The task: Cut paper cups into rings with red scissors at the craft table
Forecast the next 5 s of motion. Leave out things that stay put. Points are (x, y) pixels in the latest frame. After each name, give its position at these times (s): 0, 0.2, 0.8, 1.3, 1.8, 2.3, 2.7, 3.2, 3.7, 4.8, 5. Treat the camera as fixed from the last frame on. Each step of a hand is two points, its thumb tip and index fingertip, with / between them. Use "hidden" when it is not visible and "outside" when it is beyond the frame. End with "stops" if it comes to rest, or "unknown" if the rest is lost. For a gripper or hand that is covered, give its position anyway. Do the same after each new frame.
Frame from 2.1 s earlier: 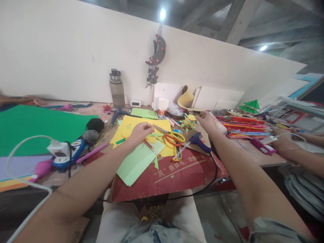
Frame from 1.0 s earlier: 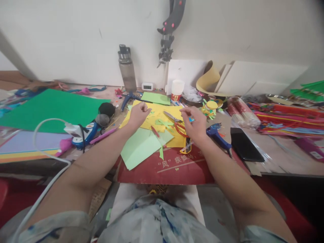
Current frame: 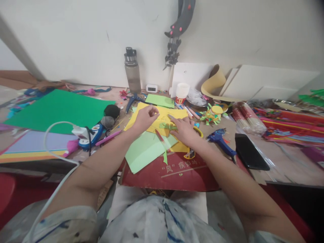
light green paper strip: (170, 126) (167, 125) (164, 117) (163, 118) (165, 115) (166, 113) (169, 113) (167, 114) (165, 113) (168, 113) (168, 113)
left hand: (158, 115)/(156, 115) (156, 112)/(154, 112) (166, 115)/(162, 119) (166, 115)/(160, 120) (164, 109)/(162, 117) (167, 117)/(163, 119) (165, 116)/(163, 116) (167, 114)/(165, 119) (167, 116)/(162, 119) (166, 118)/(163, 120) (165, 118)/(164, 118)
right hand: (171, 131)/(169, 122) (172, 130)/(168, 120) (164, 123)/(167, 116) (167, 121)/(168, 127) (166, 123)/(169, 127) (166, 122)/(169, 126) (169, 121)/(171, 125) (167, 122)/(170, 126) (166, 124)/(168, 125) (168, 122)/(170, 126) (168, 122)/(170, 126)

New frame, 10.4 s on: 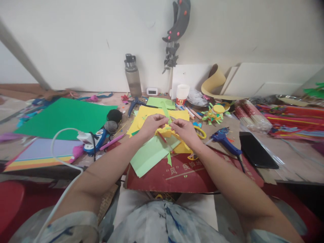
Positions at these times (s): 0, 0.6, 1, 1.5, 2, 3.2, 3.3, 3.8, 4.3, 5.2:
scissors with red and yellow handles: (200, 132) (200, 132) (200, 132) (185, 127) (190, 119) (177, 127) (177, 126) (180, 124) (181, 122) (179, 124)
light green paper strip: (167, 113) (165, 113) (162, 110) (155, 108) (153, 106) (156, 101) (154, 100) (159, 89) (161, 92) (162, 97)
left hand: (171, 119)/(166, 122) (169, 118)/(165, 121) (166, 115)/(163, 118) (159, 111)/(156, 114) (159, 111)/(157, 114) (162, 109)/(159, 113) (161, 107)/(157, 112) (167, 96)/(163, 101) (168, 98)/(163, 102) (169, 103)/(165, 106)
right hand: (169, 124)/(171, 128) (171, 123)/(172, 126) (184, 115)/(183, 117) (187, 131)/(189, 127) (190, 126)/(190, 116) (172, 129)/(172, 123) (172, 129)/(172, 123) (172, 127)/(172, 121) (173, 126)/(174, 121) (172, 129)/(174, 125)

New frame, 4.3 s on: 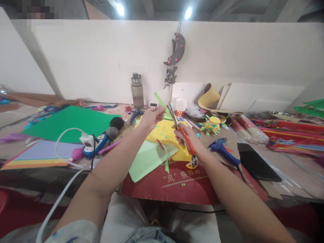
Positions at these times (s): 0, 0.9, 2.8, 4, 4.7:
scissors with red and yellow handles: (178, 127) (176, 129) (177, 130) (188, 122) (187, 123)
light green paper strip: (161, 101) (162, 106) (163, 105) (172, 114) (176, 117)
left hand: (168, 106)/(163, 110) (168, 111)/(165, 115) (168, 111)/(165, 115) (176, 120)/(173, 121) (179, 122)/(176, 124)
right hand: (171, 132)/(173, 128) (170, 134)/(172, 132) (171, 132)/(172, 131) (178, 124)/(181, 121) (178, 126)/(182, 122)

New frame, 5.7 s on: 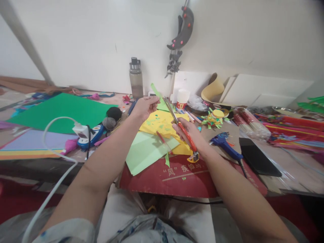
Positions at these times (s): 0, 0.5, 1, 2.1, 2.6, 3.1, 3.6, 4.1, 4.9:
light green paper strip: (157, 93) (155, 92) (158, 93) (165, 99) (171, 103) (170, 103) (170, 103) (170, 103) (172, 104)
left hand: (159, 98)/(158, 100) (158, 97)/(156, 98) (160, 98)/(158, 99) (169, 104)/(166, 106) (173, 108)/(171, 110) (173, 108)/(171, 110) (173, 107)/(171, 109) (173, 108)/(171, 110) (176, 110)/(172, 112)

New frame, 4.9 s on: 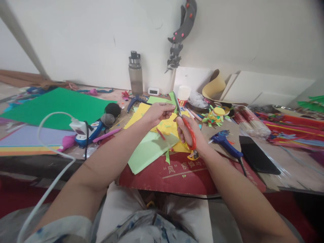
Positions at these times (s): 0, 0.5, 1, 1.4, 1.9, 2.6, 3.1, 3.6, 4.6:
scissors with red and yellow handles: (181, 117) (183, 116) (184, 116) (193, 111) (195, 111) (195, 112) (198, 111) (197, 111) (180, 118)
light green paper strip: (173, 101) (176, 103) (176, 107) (176, 118) (179, 122) (179, 112) (181, 111) (181, 112) (170, 111)
left hand: (176, 107)/(173, 109) (178, 109)/(175, 112) (178, 110)/(173, 112) (174, 123)/(171, 124) (174, 126)/(173, 126) (177, 108)/(172, 111) (183, 111)/(174, 112) (184, 111)/(176, 115) (168, 94)/(166, 98)
right hand: (173, 117)/(178, 124) (175, 115)/(179, 124) (176, 114)/(183, 123) (182, 111)/(187, 111) (181, 115)/(189, 109) (183, 113)/(190, 109) (184, 113)/(192, 109) (183, 113)/(191, 109) (171, 119)/(174, 119)

